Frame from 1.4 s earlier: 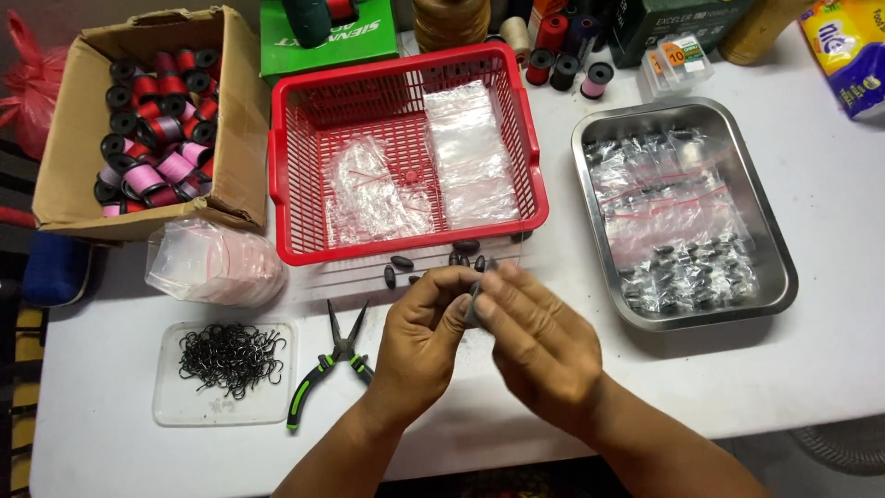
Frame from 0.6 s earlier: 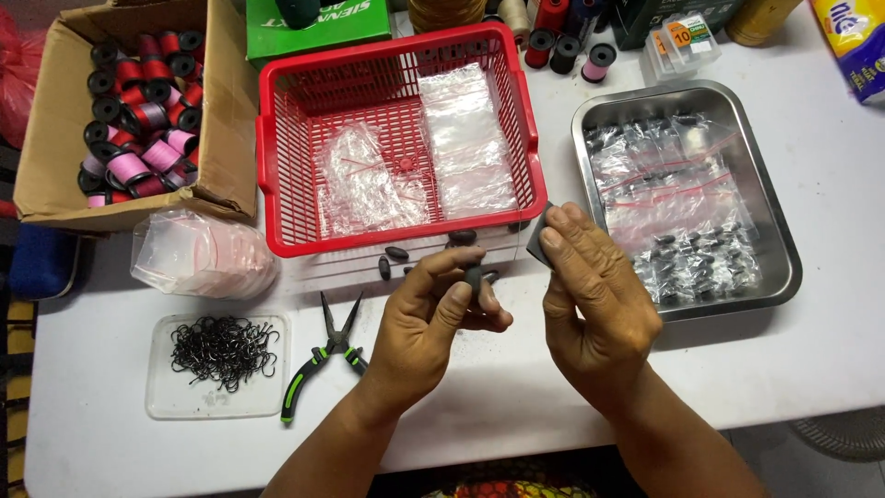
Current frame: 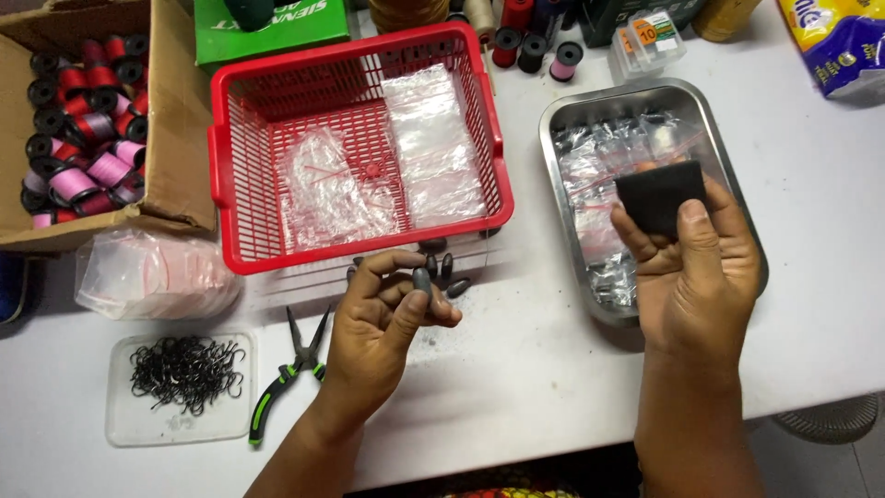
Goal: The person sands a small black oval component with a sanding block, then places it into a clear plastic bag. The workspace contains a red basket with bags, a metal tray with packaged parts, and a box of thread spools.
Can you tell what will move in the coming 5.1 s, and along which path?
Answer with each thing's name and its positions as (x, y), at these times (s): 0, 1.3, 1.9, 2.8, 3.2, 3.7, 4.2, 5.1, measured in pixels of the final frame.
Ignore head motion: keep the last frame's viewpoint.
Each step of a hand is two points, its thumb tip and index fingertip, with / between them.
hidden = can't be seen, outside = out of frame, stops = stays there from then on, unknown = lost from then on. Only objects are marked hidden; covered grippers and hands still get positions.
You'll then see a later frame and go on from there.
small black oval sinker: (422, 281) hidden (416, 284) (392, 271) (409, 273) (430, 288) (435, 290) (345, 261)
dark sanding block: (661, 196) (401, 280) (410, 284) (535, 193) (463, 242) (435, 279) (432, 291) hidden
left hand: (421, 294)/(418, 263) (419, 284)/(416, 263) (419, 300)/(416, 275) (404, 292)/(392, 261) (421, 290)/(406, 263) (438, 305)/(429, 286) (443, 308)/(439, 289) (349, 277)/(342, 240)
right hand: (691, 208)/(695, 181) (435, 301)/(410, 278) (451, 308)/(423, 289) (557, 201)/(548, 176) (486, 249)/(461, 236) (463, 294)/(443, 271) (462, 297)/(439, 275) (450, 116)/(432, 83)

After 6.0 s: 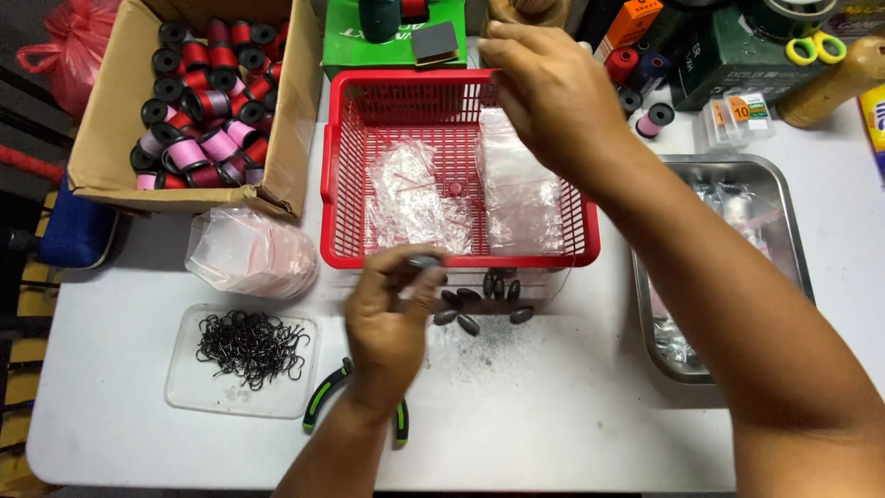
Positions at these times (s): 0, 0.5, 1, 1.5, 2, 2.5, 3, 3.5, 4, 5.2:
small black oval sinker: (423, 261) (340, 250) (333, 250) (339, 254) (341, 258) (348, 259) (390, 270) (496, 309) (496, 301) (524, 331)
small clear zip bag: hidden hidden hidden hidden hidden hidden (444, 179) (521, 307) (528, 297) (556, 297)
left hand: (438, 276)/(428, 255) (349, 258)/(340, 239) (334, 259)/(325, 228) (349, 265)/(333, 232) (352, 268)/(344, 242) (364, 268)/(352, 244) (407, 282)/(392, 250) (513, 326)/(511, 297) (511, 313)/(511, 292) (537, 343)/(534, 319)
right hand: (496, 77)/(482, 47) (478, 192)/(468, 183) (420, 228)/(420, 216) (420, 203)/(412, 193) (424, 201)/(411, 190) (419, 210)/(413, 195) (466, 168)/(465, 160) (544, 295)/(534, 281) (560, 289)/(555, 275) (673, 277)/(620, 282)

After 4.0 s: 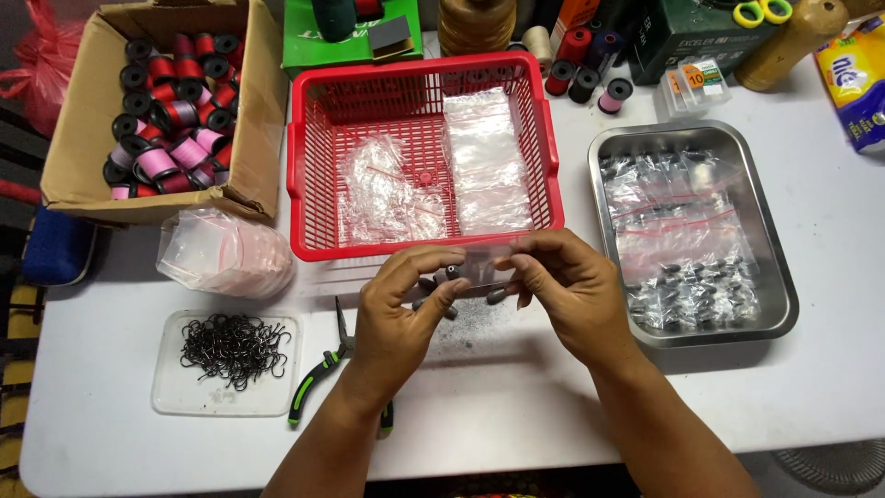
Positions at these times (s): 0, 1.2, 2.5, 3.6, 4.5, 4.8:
small black oval sinker: (451, 273) (478, 298) (462, 280) (433, 274) (448, 273) (522, 308)
small clear zip bag: (484, 267) (507, 262) (580, 236) (639, 176) (556, 208) (565, 169)
left hand: (466, 283)/(465, 262) (492, 309)/(487, 286) (470, 288)/(471, 260) (434, 279)/(439, 262) (439, 276)/(454, 261) (519, 318)/(527, 293)
right hand: (516, 258)/(512, 246) (617, 232)/(573, 246) (557, 253)/(539, 211) (565, 251)/(644, 167) (546, 252)/(551, 215) (576, 267)/(566, 168)

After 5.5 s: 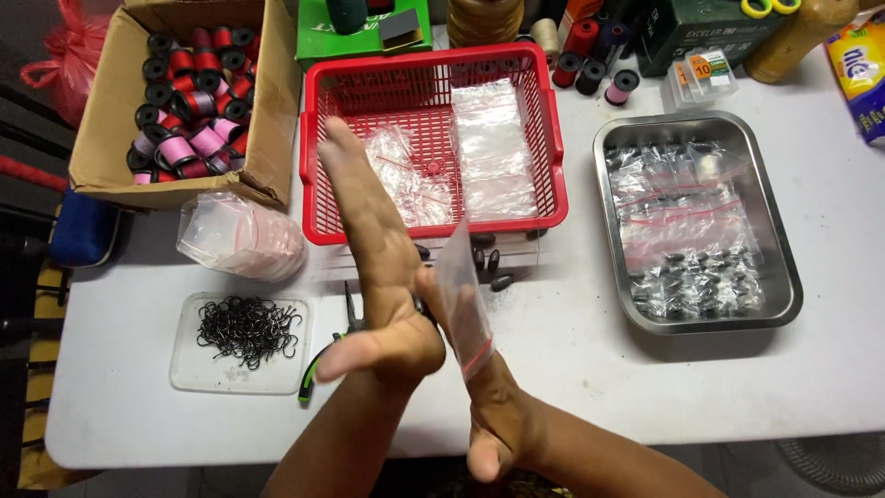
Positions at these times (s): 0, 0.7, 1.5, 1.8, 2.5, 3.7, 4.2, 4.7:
small black oval sinker: (422, 307) (491, 302) (562, 297) (521, 303) (435, 317) hidden hidden (681, 186)
small clear zip bag: (463, 297) (488, 160) (629, 93) (487, 204) (466, 261) hidden hidden (434, 249)
left hand: (325, 382)/(324, 149) (503, 383)/(469, 199) outside/(552, 305) (488, 421)/(444, 221) (307, 341)/(293, 186) (487, 276)/(531, 211) (468, 280)/(470, 252) (458, 254)/(493, 235)
right hand: (489, 474)/(468, 292) (553, 310)/(489, 154) (708, 247)/(639, 79) (554, 363)/(491, 200) (444, 332)/(475, 257) (534, 303)/(478, 311) (535, 303)/(481, 302) (667, 194)/(689, 125)

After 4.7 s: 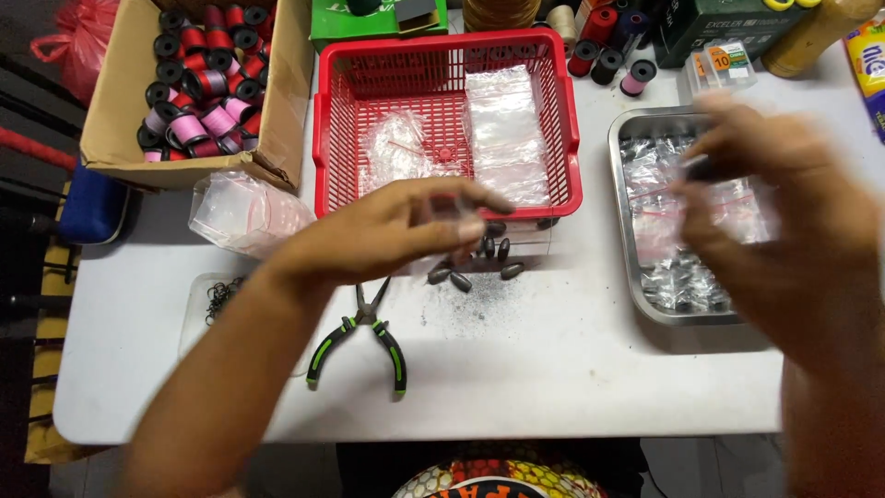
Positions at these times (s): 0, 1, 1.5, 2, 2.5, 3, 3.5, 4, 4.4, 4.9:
small black oval sinker: (702, 170) (505, 214) hidden hidden hidden (528, 195) (472, 230) (510, 203) stops
small clear zip bag: (449, 230) (495, 259) (475, 263) (474, 248) (494, 207) (517, 161) (472, 198) (499, 188) (505, 176) (500, 183)
left hand: (475, 234)/(508, 218) (532, 278)/(531, 265) (505, 281)/(506, 285) (503, 249)/(498, 261) (547, 136)/(613, 136) (530, 207)/(517, 169) (515, 217)/(511, 205) (514, 223)/(507, 202) (491, 210)/(496, 198) (493, 207)/(497, 200)
right hand: (687, 179)/(715, 107) (500, 230)/(503, 214) (486, 267)/(469, 250) (507, 246)/(501, 236) (523, 231)/(512, 208) (530, 181)/(517, 169) (501, 206)/(487, 203) (527, 191)/(517, 190) (527, 182)/(513, 184) (521, 193)/(510, 196)

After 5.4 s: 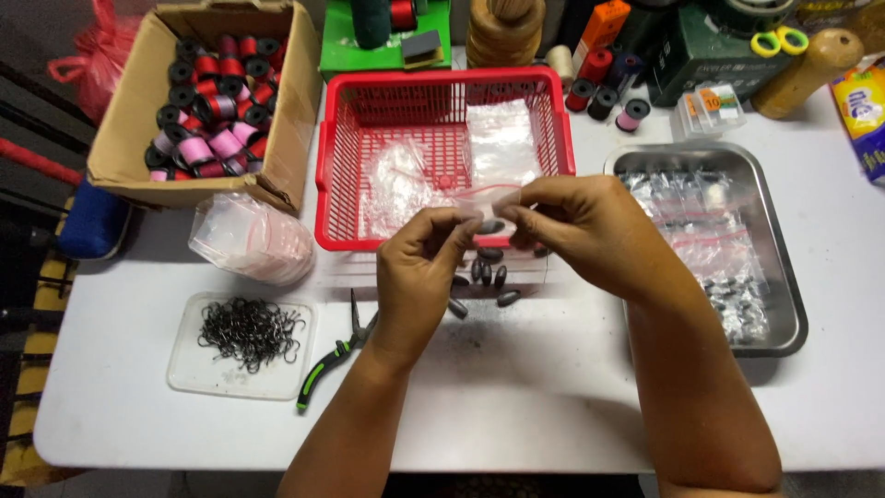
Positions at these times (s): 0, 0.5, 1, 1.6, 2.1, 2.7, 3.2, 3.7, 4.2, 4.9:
small clear zip bag: (487, 210) (486, 212) (488, 212) (489, 209) (480, 205) (481, 208) (479, 206) (486, 201) (480, 213) (464, 204)
left hand: (478, 229)/(478, 217) (480, 222)/(481, 221) (480, 225)/(482, 222) (480, 224)/(482, 215) (472, 220)/(470, 213) (464, 214)/(471, 209) (475, 222)/(474, 203) (472, 225)/(468, 206) (470, 221)/(474, 206) (450, 204)/(460, 202)
right hand: (506, 219)/(494, 214) (508, 211)/(495, 208) (512, 217)/(497, 213) (514, 213)/(496, 209) (506, 215)/(486, 215) (503, 214)/(486, 208) (505, 205)/(486, 204) (514, 198)/(497, 198) (505, 207)/(488, 206) (497, 203)/(479, 202)

